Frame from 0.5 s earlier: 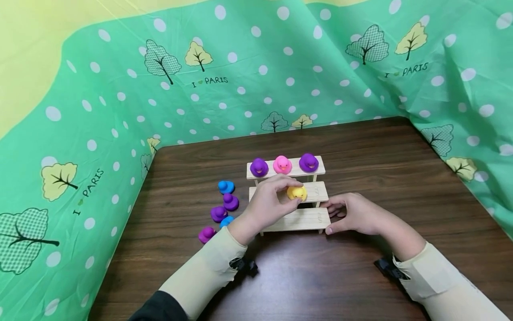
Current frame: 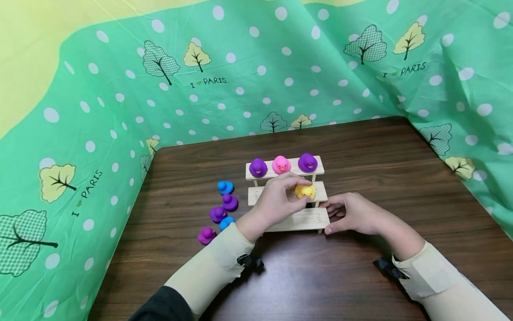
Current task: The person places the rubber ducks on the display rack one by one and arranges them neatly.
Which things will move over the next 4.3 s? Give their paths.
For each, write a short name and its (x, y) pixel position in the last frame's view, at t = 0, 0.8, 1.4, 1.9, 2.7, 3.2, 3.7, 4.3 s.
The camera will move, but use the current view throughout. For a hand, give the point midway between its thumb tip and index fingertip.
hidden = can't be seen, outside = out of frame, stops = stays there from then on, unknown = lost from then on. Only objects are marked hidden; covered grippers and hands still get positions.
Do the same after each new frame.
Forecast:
left hand: (319, 192) (325, 191) (317, 193) (287, 201) (229, 214) (221, 227) (216, 231) (216, 232)

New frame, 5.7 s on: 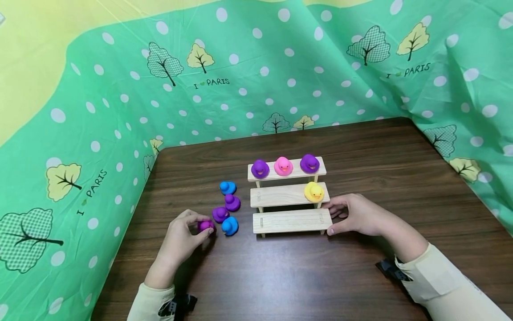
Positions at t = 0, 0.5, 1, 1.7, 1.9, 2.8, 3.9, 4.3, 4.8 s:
magenta rubber duck: (206, 227) (208, 222) (217, 213) (239, 203) (247, 201) (270, 194) (285, 194) stops
left hand: (217, 228) (219, 222) (228, 214) (252, 205) (258, 202) (280, 197) (298, 196) stops

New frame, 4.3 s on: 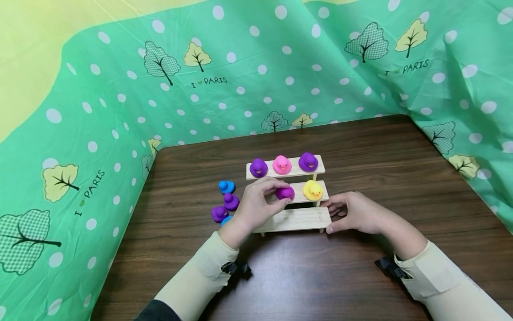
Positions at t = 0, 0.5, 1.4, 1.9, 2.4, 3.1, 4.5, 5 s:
left hand: (297, 195) (297, 195) (284, 195) (252, 191) (229, 179) (231, 183) stops

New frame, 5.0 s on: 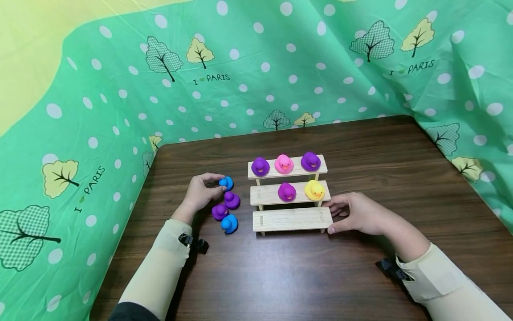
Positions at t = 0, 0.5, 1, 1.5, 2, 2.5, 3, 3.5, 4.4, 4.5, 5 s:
blue rubber duck: (226, 184) (225, 182) (224, 180) (227, 182) (235, 186) (246, 190) (258, 193) stops
left hand: (232, 183) (230, 181) (229, 179) (232, 182) (241, 187) (253, 191) (266, 194) (271, 195) (266, 195) (262, 195) (244, 205)

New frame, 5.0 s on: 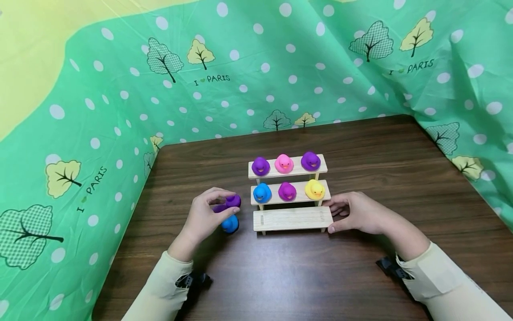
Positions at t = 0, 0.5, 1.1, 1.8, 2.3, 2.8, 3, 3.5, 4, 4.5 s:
blue rubber duck: (230, 224) (230, 224) (230, 224) (231, 225) (235, 224) (252, 223) (258, 223) (273, 223) (288, 222) (304, 220)
left hand: (245, 204) (239, 218) (238, 226) (238, 228) (243, 226) (260, 224) (268, 225) (283, 226) (299, 224) (316, 223)

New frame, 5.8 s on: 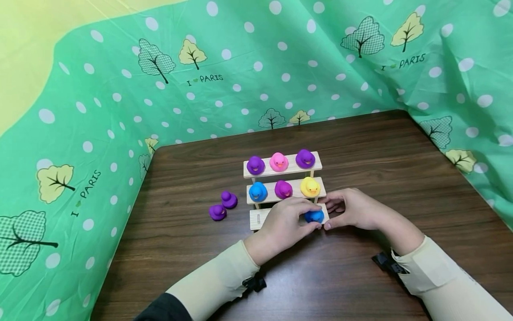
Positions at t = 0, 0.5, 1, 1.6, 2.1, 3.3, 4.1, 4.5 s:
left hand: (330, 216) (329, 217) (316, 221) (276, 217) (238, 204) (226, 209) stops

